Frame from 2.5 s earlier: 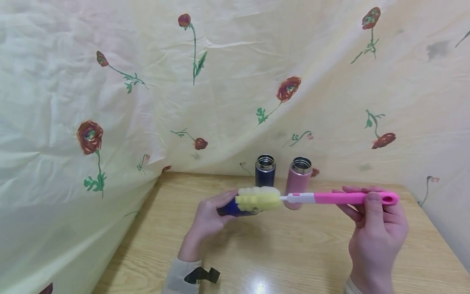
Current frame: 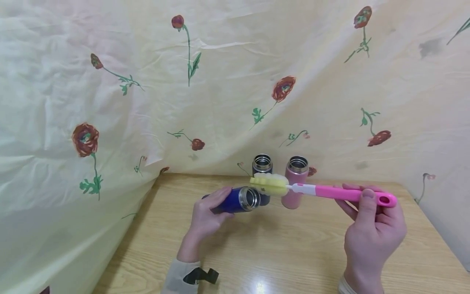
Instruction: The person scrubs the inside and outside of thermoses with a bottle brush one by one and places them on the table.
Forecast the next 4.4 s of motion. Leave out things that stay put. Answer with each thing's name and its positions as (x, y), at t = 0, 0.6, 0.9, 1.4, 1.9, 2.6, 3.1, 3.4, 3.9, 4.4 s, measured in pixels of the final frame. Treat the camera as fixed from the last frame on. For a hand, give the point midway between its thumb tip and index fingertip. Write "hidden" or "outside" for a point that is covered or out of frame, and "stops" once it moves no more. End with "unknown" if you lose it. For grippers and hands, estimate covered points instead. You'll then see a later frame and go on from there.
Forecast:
tall bright blue thermos: (232, 201) (227, 195) (228, 196) (230, 201) (234, 203) (232, 199) (227, 193) (227, 195) (239, 208) (251, 218)
pink-handled yellow sponge bottle brush: (321, 191) (318, 199) (315, 205) (314, 203) (312, 191) (315, 189) (317, 196) (313, 200) (321, 183) (313, 186)
left hand: (240, 202) (236, 197) (236, 197) (241, 202) (242, 204) (240, 201) (235, 196) (237, 196) (242, 196) (256, 201)
right hand: (370, 189) (363, 192) (358, 195) (369, 193) (367, 189) (362, 187) (363, 191) (369, 193) (389, 184) unknown

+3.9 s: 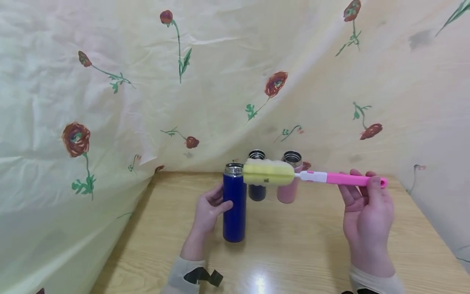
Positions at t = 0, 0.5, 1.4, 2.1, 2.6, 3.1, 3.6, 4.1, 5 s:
tall bright blue thermos: (234, 204) (247, 213) (240, 208) (235, 201) (232, 199) (235, 200) (243, 206) (249, 207) (251, 206)
pink-handled yellow sponge bottle brush: (314, 177) (306, 180) (293, 184) (283, 197) (277, 216) (281, 210) (294, 187) (301, 181) (308, 176)
left hand: (237, 192) (251, 196) (243, 191) (237, 188) (234, 186) (238, 188) (246, 192) (254, 195) (254, 191)

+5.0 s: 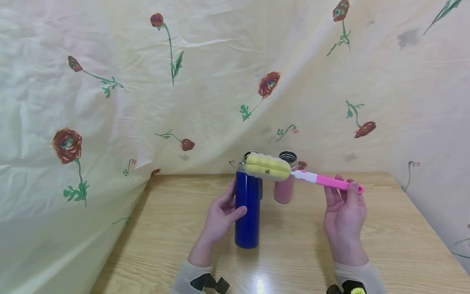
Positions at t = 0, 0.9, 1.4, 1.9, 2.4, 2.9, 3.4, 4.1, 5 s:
tall bright blue thermos: (248, 207) (245, 206) (244, 205) (236, 197) (234, 196) (238, 199) (245, 210) (246, 212) (234, 201)
pink-handled yellow sponge bottle brush: (303, 176) (298, 177) (295, 177) (288, 193) (285, 215) (291, 200) (301, 183) (305, 182) (282, 209)
left hand: (249, 192) (246, 191) (243, 189) (234, 184) (232, 183) (237, 186) (246, 193) (251, 198) (235, 188)
right hand: (360, 181) (351, 179) (346, 178) (335, 180) (326, 185) (337, 181) (355, 181) (361, 183) (327, 184)

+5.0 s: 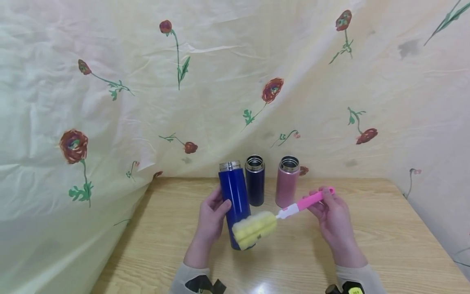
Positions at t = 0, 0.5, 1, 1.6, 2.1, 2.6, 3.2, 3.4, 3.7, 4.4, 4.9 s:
tall bright blue thermos: (236, 204) (236, 204) (245, 214) (245, 214) (245, 216) (239, 207) (240, 208) (242, 209) (249, 218) (245, 217) (241, 209)
pink-handled yellow sponge bottle brush: (284, 213) (286, 221) (298, 192) (304, 190) (294, 197) (284, 215) (287, 215) (289, 210) (297, 195) (298, 191) (286, 210)
left hand: (237, 191) (236, 190) (249, 197) (254, 201) (248, 196) (241, 192) (243, 192) (244, 194) (254, 202) (251, 200) (244, 194)
right hand: (328, 188) (325, 189) (349, 186) (360, 187) (345, 187) (328, 188) (330, 188) (336, 187) (350, 186) (353, 186) (332, 187)

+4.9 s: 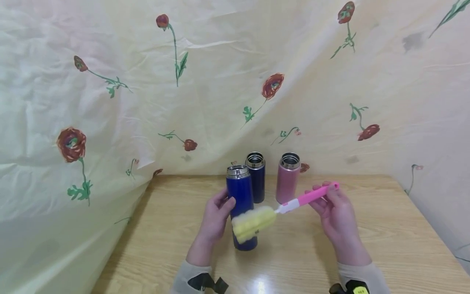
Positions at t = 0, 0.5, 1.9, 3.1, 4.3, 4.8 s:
tall bright blue thermos: (242, 207) (240, 208) (249, 214) (244, 212) (246, 214) (250, 218)
pink-handled yellow sponge bottle brush: (286, 207) (282, 227) (305, 189) (292, 204) (298, 198) (305, 187)
right hand: (333, 185) (317, 190) (361, 186) (338, 185) (349, 184) (360, 185)

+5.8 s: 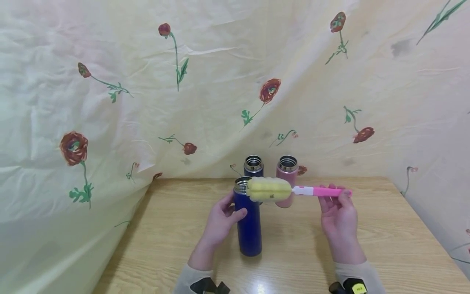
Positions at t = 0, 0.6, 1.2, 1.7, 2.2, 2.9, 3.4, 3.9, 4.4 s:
tall bright blue thermos: (248, 218) (242, 215) (244, 216) (251, 224) (248, 222) (247, 222) (239, 212) (237, 203) (239, 197)
pink-handled yellow sponge bottle brush: (299, 190) (288, 220) (292, 207) (296, 192) (297, 194) (291, 202) (286, 217) (290, 229) (284, 227)
left hand: (250, 198) (243, 195) (244, 195) (251, 201) (253, 202) (246, 200) (238, 192) (233, 181) (233, 174)
right hand: (350, 187) (327, 188) (336, 186) (352, 186) (350, 186) (337, 188) (327, 191) (328, 202) (330, 208)

